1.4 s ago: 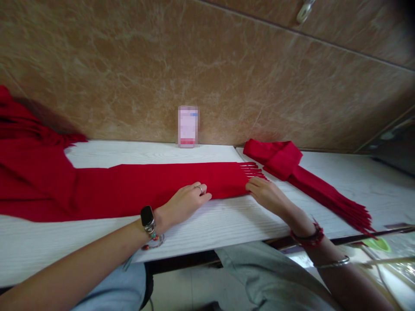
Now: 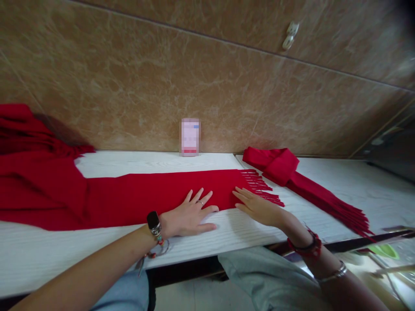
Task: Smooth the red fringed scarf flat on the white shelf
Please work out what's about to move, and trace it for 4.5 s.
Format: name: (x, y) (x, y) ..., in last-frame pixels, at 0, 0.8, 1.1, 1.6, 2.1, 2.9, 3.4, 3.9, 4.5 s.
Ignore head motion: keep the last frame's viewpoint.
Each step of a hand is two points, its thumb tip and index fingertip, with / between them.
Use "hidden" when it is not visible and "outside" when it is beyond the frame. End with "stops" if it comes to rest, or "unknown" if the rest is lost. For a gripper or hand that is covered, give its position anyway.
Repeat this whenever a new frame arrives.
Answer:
left hand: (217, 228)/(218, 210) (202, 201)/(204, 189) (199, 202)/(200, 186) (201, 202)/(195, 184) unknown
right hand: (235, 205)/(228, 195) (219, 196)/(211, 185) (239, 192)/(233, 189) (205, 189)/(200, 180) (222, 179)/(218, 171) (216, 193)/(213, 180) (219, 211)/(209, 206) (220, 202)/(215, 203) (235, 198)/(233, 203)

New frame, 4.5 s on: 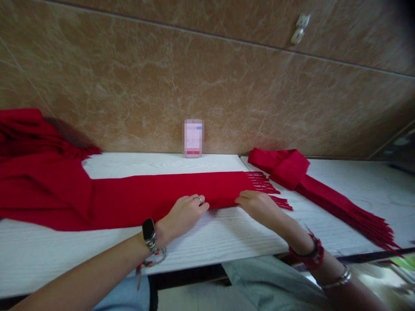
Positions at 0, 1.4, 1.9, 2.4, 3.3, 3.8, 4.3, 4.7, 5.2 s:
left hand: (201, 208)/(204, 210) (206, 212)/(208, 213) (210, 213)/(218, 214) (215, 234)/(221, 213) (206, 214)/(211, 213) (209, 210)/(210, 213) (206, 217)/(214, 217) (202, 217)/(216, 215) (206, 227)/(215, 215)
right hand: (239, 202)/(237, 207) (241, 206)/(239, 209) (260, 204)/(253, 208) unknown

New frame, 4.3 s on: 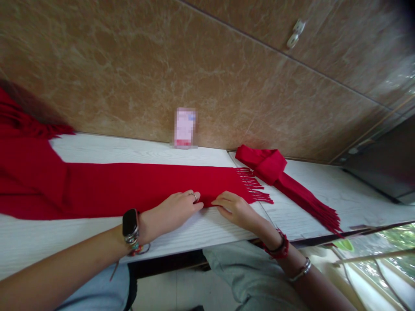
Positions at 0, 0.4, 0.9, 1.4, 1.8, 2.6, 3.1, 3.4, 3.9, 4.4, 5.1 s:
red fringed scarf: (115, 190) (114, 190) (112, 190) (112, 186) (114, 189) (113, 183) (104, 181) (101, 181) (102, 173) (100, 177) (98, 182)
left hand: (193, 207)/(201, 207) (189, 207)/(203, 206) (193, 216)/(202, 205) (189, 215)/(203, 205) (189, 213)/(203, 204) (176, 189)/(178, 176) (161, 185)/(165, 174) (156, 185)/(161, 174) (134, 207)/(146, 194) (96, 211)/(106, 209) (95, 206)/(99, 210)
right hand: (217, 207)/(210, 207) (214, 202)/(208, 196) (212, 199)/(204, 187) (221, 186)/(215, 175) (209, 179)/(203, 170) (204, 184)/(199, 173) (174, 193)/(170, 177) (176, 193)/(172, 178) (173, 209)/(163, 193) (132, 214)/(123, 214) (138, 208)/(134, 211)

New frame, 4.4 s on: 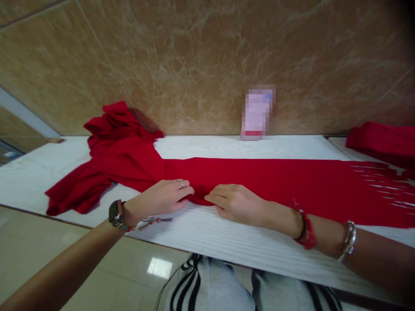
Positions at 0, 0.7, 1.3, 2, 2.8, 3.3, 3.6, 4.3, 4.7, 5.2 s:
red fringed scarf: (185, 170) (184, 175) (183, 174) (186, 174) (185, 170) (184, 165) (185, 166) (186, 162) (179, 163) (184, 167)
left hand: (185, 198)/(191, 196) (185, 195)/(186, 197) (187, 198)/(188, 198) (180, 204)/(199, 200) (189, 195)/(195, 192) (188, 192)/(196, 180) (188, 192)/(204, 183) (194, 192)/(207, 174) (201, 176)/(210, 167) (208, 178)/(218, 170)
right hand: (213, 206)/(204, 204) (217, 202)/(212, 203) (213, 203)/(215, 207) (213, 212)/(208, 208) (213, 216)/(203, 202) (213, 211)/(204, 201) (212, 204)/(209, 189) (211, 203)/(209, 189) (213, 200)/(211, 190) (224, 186)/(220, 179)

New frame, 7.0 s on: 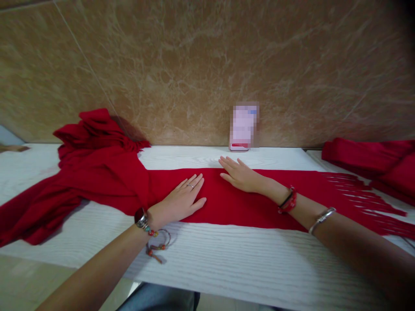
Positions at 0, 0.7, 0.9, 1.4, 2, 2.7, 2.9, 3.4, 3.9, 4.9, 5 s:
red fringed scarf: (170, 183) (170, 181) (170, 180) (169, 180) (174, 182) (176, 183) (176, 183) (179, 203) (173, 182) (186, 196) (185, 197)
left hand: (204, 200)/(204, 181) (203, 199)/(203, 180) (203, 199)/(203, 181) (202, 198)/(203, 180) (221, 188)/(218, 174) (220, 187)/(218, 173) (221, 187)/(219, 173) (233, 174)/(233, 161) (238, 183)/(239, 171) (228, 170)/(224, 170) (230, 168)/(225, 168)
right hand: (220, 176)/(215, 163) (225, 176)/(222, 162) (221, 186)/(215, 172) (286, 172)/(279, 161) (292, 180)/(285, 170) (281, 198)/(270, 181) (314, 194)/(300, 181) (264, 221)/(251, 196) (306, 229)/(290, 205) (249, 218)/(246, 221) (251, 219)/(247, 220)

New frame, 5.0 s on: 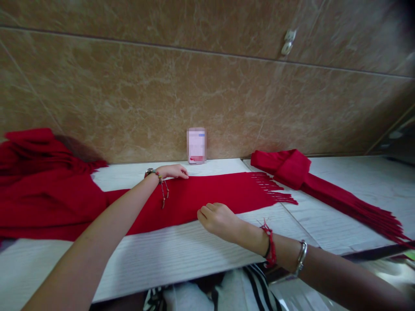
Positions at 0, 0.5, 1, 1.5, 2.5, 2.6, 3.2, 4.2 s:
red fringed scarf: (148, 212) (147, 194) (146, 198) (153, 195) (145, 215) (144, 217) (139, 204) (138, 203)
left hand: (189, 180)/(186, 181) (190, 146)/(190, 145) (223, 167)/(223, 166) (227, 189)/(224, 177) (219, 227)/(220, 207) (224, 220)/(220, 198) (194, 194)/(207, 186) (223, 198)/(218, 184)
right hand: (204, 217)/(202, 220) (203, 188)/(191, 183) (250, 195)/(239, 187) (248, 196)/(237, 191) (249, 204)/(236, 202) (248, 205)/(235, 202) (236, 194)/(224, 189) (227, 175)/(222, 167)

